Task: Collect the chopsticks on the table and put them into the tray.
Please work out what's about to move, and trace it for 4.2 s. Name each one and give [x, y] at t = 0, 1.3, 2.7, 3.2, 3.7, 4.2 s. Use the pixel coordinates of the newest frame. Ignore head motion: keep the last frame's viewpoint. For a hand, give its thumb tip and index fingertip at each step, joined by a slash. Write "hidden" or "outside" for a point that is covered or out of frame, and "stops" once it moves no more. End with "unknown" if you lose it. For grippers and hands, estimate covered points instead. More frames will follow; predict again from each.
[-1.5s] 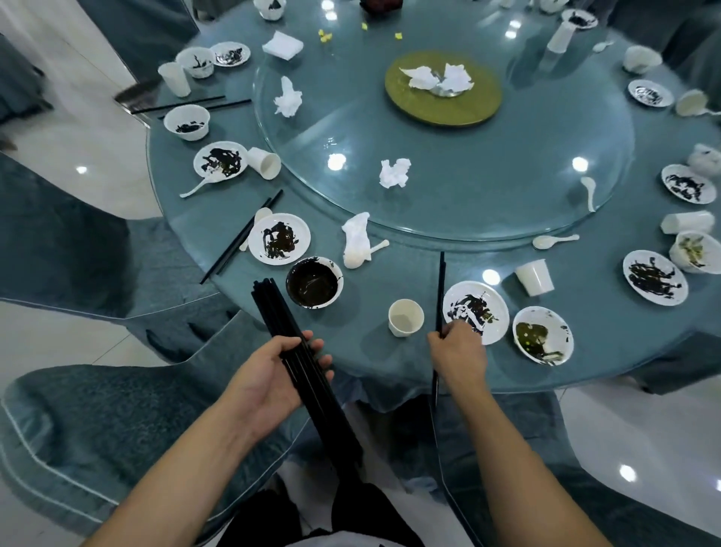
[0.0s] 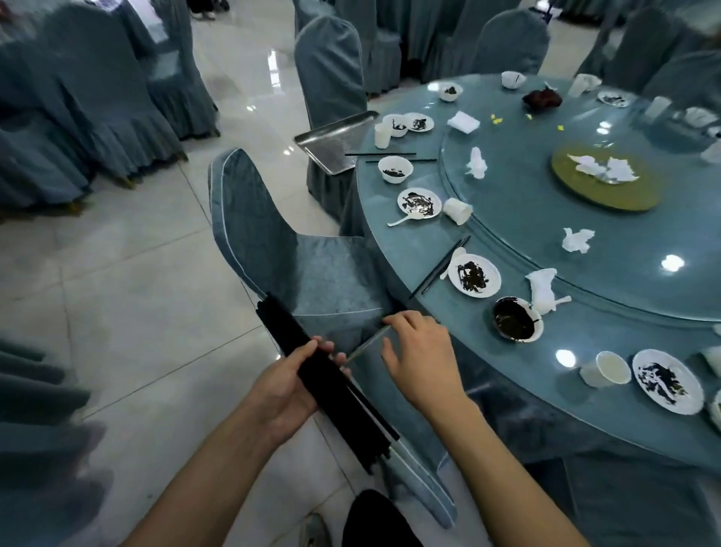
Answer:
bundle of black chopsticks: [324, 381] [339, 246] [233, 160] [163, 151] [208, 112] [251, 85]
left hand: [323, 344]/[329, 341] [347, 232]/[353, 230] [246, 163]/[251, 154] [169, 139]/[180, 135] [214, 101]/[224, 102] [259, 77]/[267, 77]
right hand: [388, 345]/[389, 328] [427, 285]/[435, 288] [241, 171]/[251, 175] [220, 157]/[229, 148] [261, 132]/[271, 130] [294, 112]/[305, 111]

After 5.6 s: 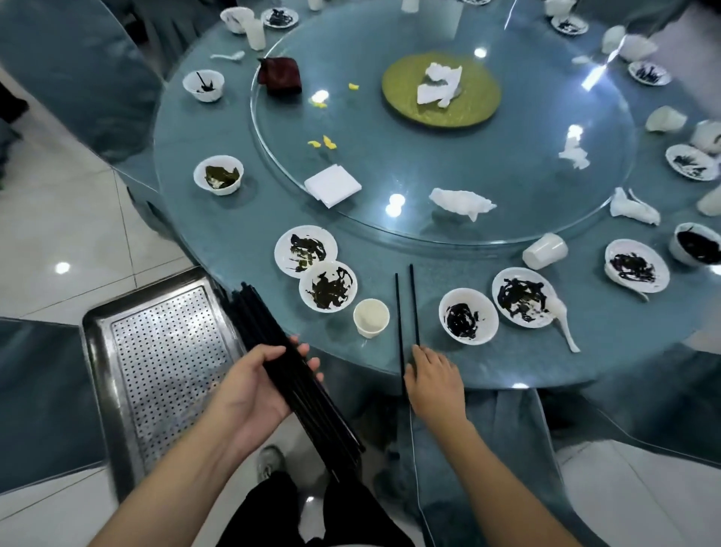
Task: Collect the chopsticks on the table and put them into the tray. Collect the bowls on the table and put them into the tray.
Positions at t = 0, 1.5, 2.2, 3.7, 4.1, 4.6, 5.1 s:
bundle of black chopsticks: [295, 378] [163, 358] [95, 381] [164, 312] [154, 307] [148, 308] [148, 308]
left hand: [291, 352]/[307, 339] [131, 337]/[144, 325] [83, 363]/[79, 356] [147, 316]/[151, 291] [144, 312]/[145, 294] [122, 288]/[123, 268] [175, 278]/[180, 259]
right hand: [410, 372]/[416, 359] [151, 377]/[163, 373] [81, 310]/[77, 295] [184, 303]/[175, 286] [169, 299]/[164, 282] [149, 279]/[150, 257] [208, 268]/[216, 245]

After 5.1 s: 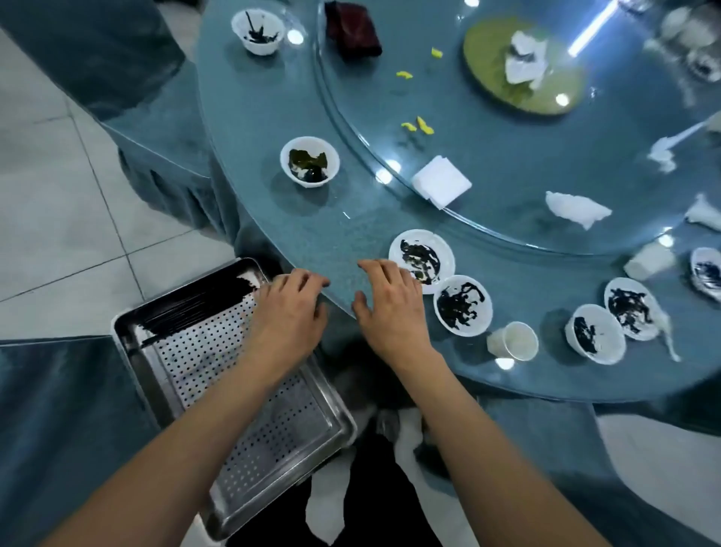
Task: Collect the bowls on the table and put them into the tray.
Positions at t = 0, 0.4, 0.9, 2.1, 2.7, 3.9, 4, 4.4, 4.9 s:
white bowl with dark sauce streaks: [462, 306] [462, 306] [462, 306] [464, 330] [469, 349] hidden hidden hidden hidden
white bowl with dark sauce patch: [596, 334] [596, 334] [596, 334] [596, 328] [478, 317] outside outside outside outside
left hand: [320, 310]/[321, 285] [404, 318]/[402, 300] [448, 319]/[429, 303] [441, 347]/[436, 334] [454, 343]/[450, 318] outside outside outside outside
right hand: [362, 298]/[365, 269] [461, 308]/[459, 283] [547, 328]/[546, 307] [610, 353]/[616, 354] [518, 312]/[524, 307] outside outside outside outside

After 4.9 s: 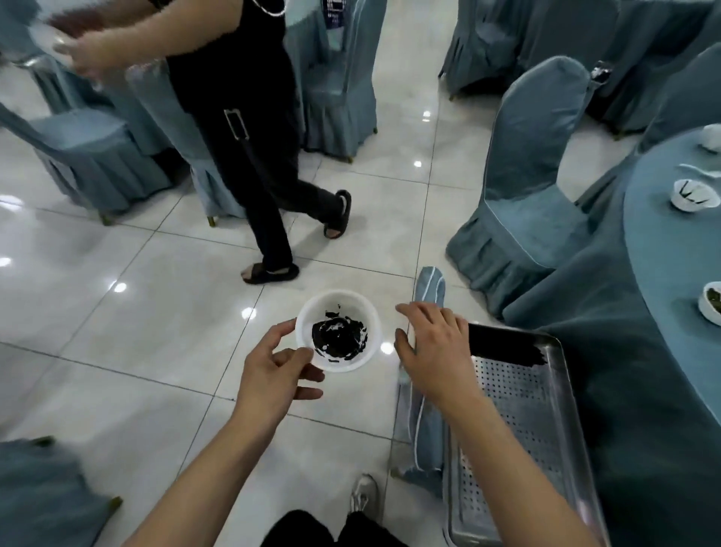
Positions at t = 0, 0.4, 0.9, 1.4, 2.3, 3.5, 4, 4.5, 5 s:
white bowl with dark sauce patch: [338, 330] [338, 202] [399, 141] [498, 121] [637, 150] [687, 192] hidden hidden hidden
white bowl with olive-green sauce: [712, 302] [712, 302] [712, 302] [712, 302] [712, 302] outside [668, 212] [666, 215] hidden
white bowl with dark sauce splatter: [694, 195] [694, 195] [694, 195] [694, 195] [694, 195] [694, 195] [694, 195] [703, 188] [676, 206]
left hand: [310, 350]/[306, 322] [318, 226]/[321, 204] [378, 159]/[389, 144] [473, 136]/[487, 125] [609, 162]/[625, 161] [657, 197]/[664, 197] [657, 189]/[667, 194] [651, 198]/[661, 197] [653, 193]/[659, 199]
right hand: [401, 332]/[402, 309] [395, 237]/[401, 222] [436, 194]/[448, 184] [522, 181]/[536, 176] [640, 215]/[654, 221] outside outside [714, 203]/[718, 200] [703, 215]/[706, 214]

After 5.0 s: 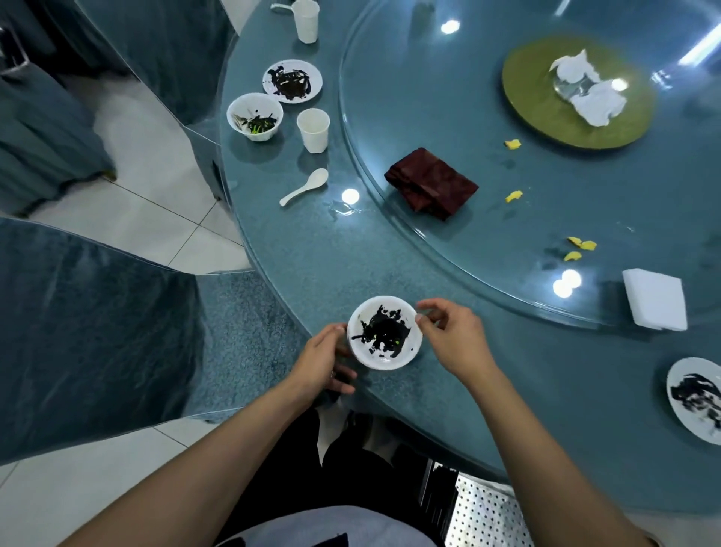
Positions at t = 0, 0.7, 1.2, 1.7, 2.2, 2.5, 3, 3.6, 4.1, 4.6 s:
white bowl with dark sauce splatter: [384, 332] [336, 335] [133, 372] outside outside outside outside outside [76, 15] [192, 15]
left hand: [342, 332]/[356, 330] [308, 355]/[309, 335] [100, 411]/[88, 388] outside outside outside outside outside [58, 11]/outside [180, 13]/[191, 3]
right hand: [417, 318]/[414, 310] [401, 314]/[398, 291] [237, 327]/[220, 296] outside outside outside outside [21, 107]/[36, 88] [139, 75]/[159, 64] [214, 107]/[238, 111]

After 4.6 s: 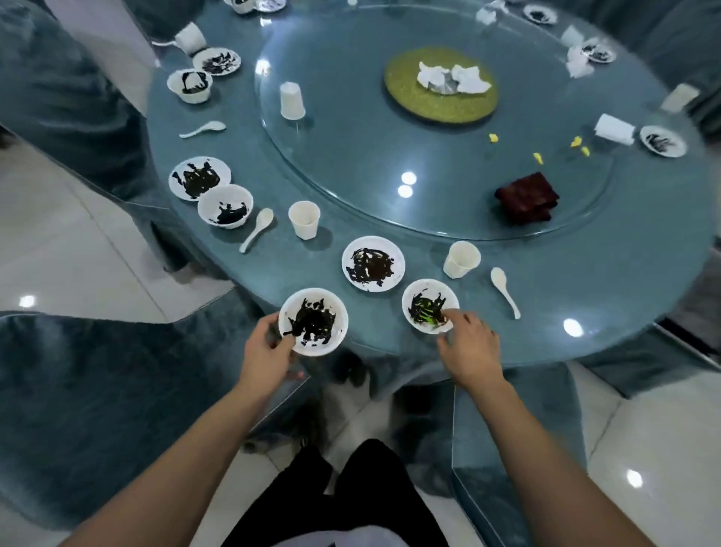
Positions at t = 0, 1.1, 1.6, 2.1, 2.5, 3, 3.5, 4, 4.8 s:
white bowl with dark sauce splatter: [313, 321] [250, 286] hidden hidden hidden hidden hidden hidden hidden
white bowl with green scraps: [429, 306] [283, 260] [264, 282] [264, 282] [269, 286] hidden hidden hidden hidden
white bowl with dark sauce blot: [225, 206] [225, 206] [225, 206] [221, 211] [234, 234] [260, 271] [258, 276] [174, 337] outside
left hand: [291, 337]/[289, 319] [243, 300]/[236, 281] [224, 289]/[233, 278] [243, 295]/[230, 276] [228, 296]/[230, 279] [250, 292]/[230, 273] [241, 295]/[232, 275] [159, 365]/[127, 339] outside
right hand: [443, 335]/[445, 315] [308, 244]/[304, 241] [257, 214]/[260, 212] [250, 198]/[246, 198] [263, 217]/[256, 213] [290, 250]/[288, 243] [306, 260]/[300, 248] [241, 286]/[232, 275] outside

